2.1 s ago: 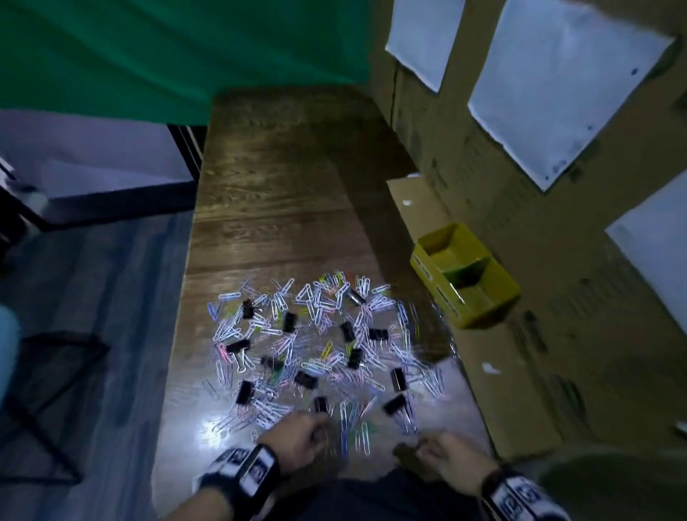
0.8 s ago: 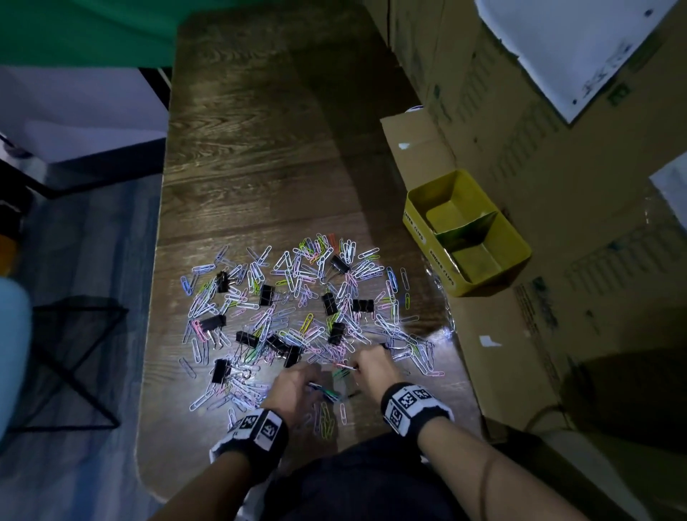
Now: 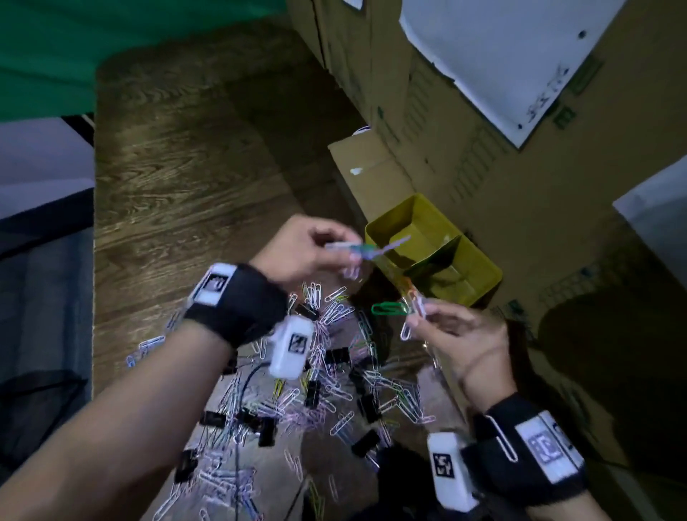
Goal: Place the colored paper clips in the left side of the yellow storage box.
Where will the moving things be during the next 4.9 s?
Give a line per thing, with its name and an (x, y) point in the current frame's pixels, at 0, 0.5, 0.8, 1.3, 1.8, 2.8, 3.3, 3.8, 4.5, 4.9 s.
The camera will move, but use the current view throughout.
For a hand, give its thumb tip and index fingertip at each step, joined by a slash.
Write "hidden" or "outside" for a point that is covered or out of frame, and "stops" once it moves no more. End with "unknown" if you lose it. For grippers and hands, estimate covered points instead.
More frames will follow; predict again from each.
bunch of green and white paper clips: (406, 310) (421, 218) (389, 261) (389, 261) (389, 261) (389, 261) (389, 261) (389, 261) hidden hidden
bunch of colored paper clips: hidden hidden hidden hidden hidden (382, 411) (381, 414) (376, 385) (426, 234) (386, 252)
left hand: (359, 265)/(361, 254) (400, 254)/(405, 250) (371, 301)/(384, 299) (372, 419)/(374, 396) (363, 457)/(372, 430) (351, 466)/(358, 437) (374, 413)/(373, 405) (359, 394)/(365, 385) (386, 249)/(390, 250) (357, 281)/(364, 279)
right hand: (407, 324)/(414, 317) (420, 222)/(424, 213) (392, 263)/(390, 260) (378, 352)/(372, 345) (388, 483)/(398, 457) (391, 431)/(400, 386) (399, 423)/(385, 391) (400, 394)/(399, 373) (420, 241)/(424, 223) (380, 259)/(384, 240)

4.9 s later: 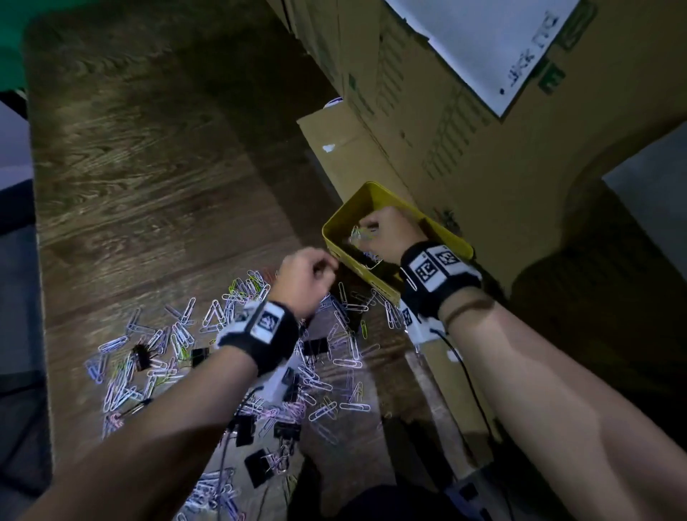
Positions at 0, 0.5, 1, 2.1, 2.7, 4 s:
bunch of colored paper clips: hidden hidden hidden (336, 354) (315, 297) hidden
left hand: (331, 269)/(338, 267) (297, 358)/(303, 340) (353, 353)/(358, 323) (315, 355)/(322, 350) (304, 300)/(309, 284) (343, 339)/(357, 314)
right hand: (355, 245)/(359, 223) (362, 345)/(365, 308) (360, 417)/(376, 348) (355, 368)/(356, 360) (368, 361)/(373, 348) (363, 414)/(387, 416)

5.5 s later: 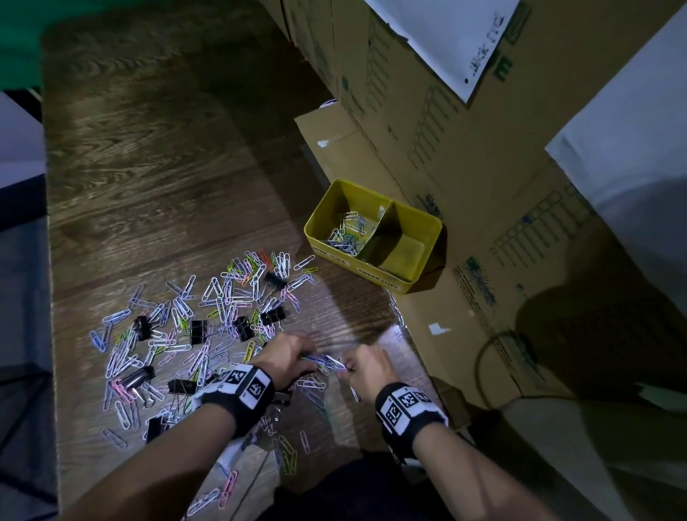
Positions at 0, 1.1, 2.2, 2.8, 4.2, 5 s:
bunch of colored paper clips: (326, 362) (349, 214) hidden hidden hidden hidden
bunch of colored paper clips: hidden hidden hidden (320, 372) (334, 355) (354, 217)
left hand: (319, 365)/(315, 357) (327, 226)/(335, 221) (264, 419)/(269, 409) (307, 385)/(313, 380) (286, 359)/(282, 358) (344, 264)/(339, 256)
right hand: (341, 371)/(342, 368) (347, 218)/(351, 205) (307, 447)/(306, 437) (317, 431)/(339, 349) (337, 361)/(334, 347) (356, 220)/(356, 210)

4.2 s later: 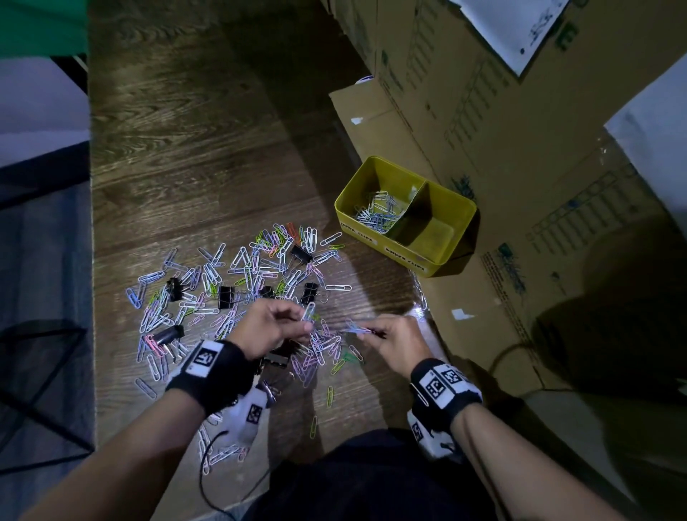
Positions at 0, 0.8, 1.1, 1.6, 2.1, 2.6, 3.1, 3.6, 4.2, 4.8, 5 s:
yellow storage box: (405, 215) (400, 213) (398, 197) (383, 179) stops
bunch of colored paper clips: (356, 330) (387, 194) hidden hidden hidden hidden hidden hidden hidden hidden hidden
left hand: (311, 328)/(307, 327) (373, 242)/(367, 234) (359, 204)/(365, 203) (346, 219)/(358, 211) (352, 298)/(358, 271) (333, 317)/(345, 271) (350, 365)/(347, 314) (329, 355)/(342, 325) (316, 359)/(335, 335) (320, 343)/(330, 337) (318, 341)/(324, 334)
right hand: (359, 336)/(357, 323) (388, 198)/(389, 188) (382, 161)/(382, 156) (378, 281)/(391, 251) (374, 341)/(373, 325) (351, 346)/(355, 300) (341, 370)/(356, 312) (355, 347)/(350, 341) (347, 358)/(344, 333) (348, 339)/(350, 337) (344, 344)/(349, 342)

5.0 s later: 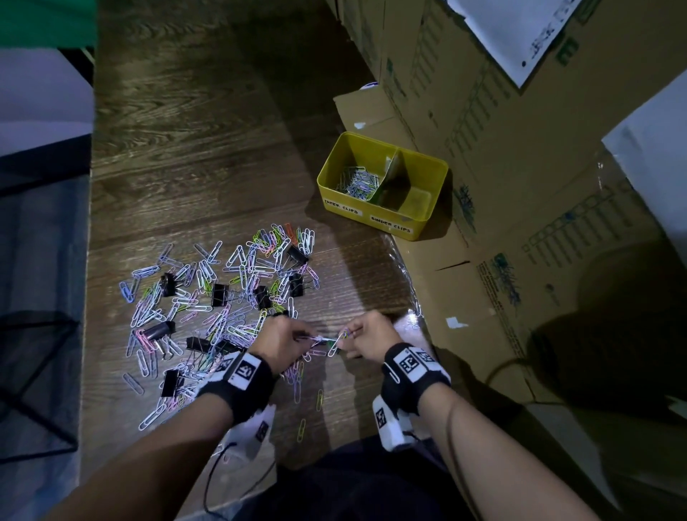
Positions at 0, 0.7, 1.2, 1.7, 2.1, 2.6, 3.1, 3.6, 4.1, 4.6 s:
bunch of pink and white paper clips: (324, 342) (345, 150) hidden hidden hidden hidden hidden hidden hidden hidden
bunch of white paper clips: (338, 342) (362, 235) (356, 153) hidden hidden hidden hidden hidden hidden hidden
left hand: (310, 343)/(316, 336) (340, 158)/(342, 144) (336, 172)/(347, 166) (273, 375)/(278, 376) (264, 400)/(273, 393) (295, 385)/(304, 387) (286, 359)/(301, 348) (301, 355)/(315, 317) (299, 347)/(320, 330) (306, 346)/(312, 336)
right hand: (336, 347)/(340, 345) (364, 242)/(368, 234) (355, 151)/(355, 148) (334, 207)/(330, 189) (314, 382)/(313, 375) (324, 367)/(321, 366) (326, 367)/(329, 345) (329, 360)/(327, 323) (340, 348)/(331, 338) (328, 350)/(328, 343)

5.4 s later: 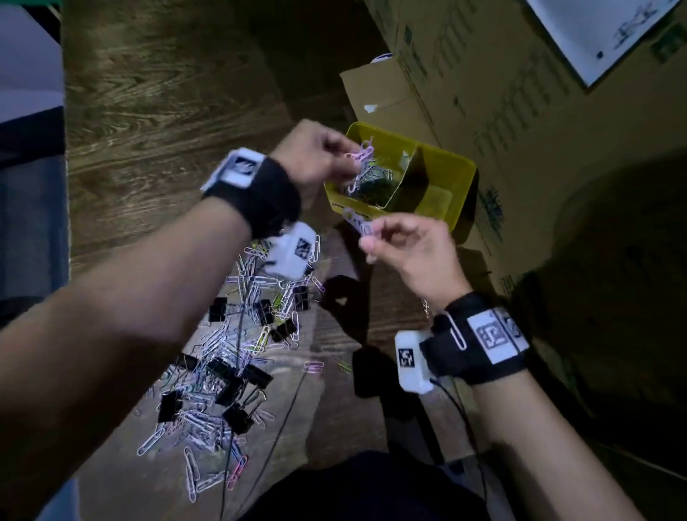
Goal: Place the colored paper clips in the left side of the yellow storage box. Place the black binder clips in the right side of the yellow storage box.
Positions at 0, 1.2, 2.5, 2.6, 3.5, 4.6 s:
yellow storage box: (403, 180) (403, 180) (403, 180) (396, 185) (408, 278) (386, 289)
black binder clip: (255, 376) (255, 376) (255, 376) (255, 376) (255, 376) (235, 410)
left hand: (361, 170)/(361, 159) (303, 374)/(323, 356) (365, 191)/(359, 198) (367, 209)/(359, 214) (257, 347)/(268, 337) (213, 402)/(221, 377)
right hand: (360, 243)/(367, 232) (348, 369)/(342, 363) (396, 189)/(391, 181) (399, 162)/(392, 156) (323, 285)/(317, 282) (227, 423)/(247, 396)

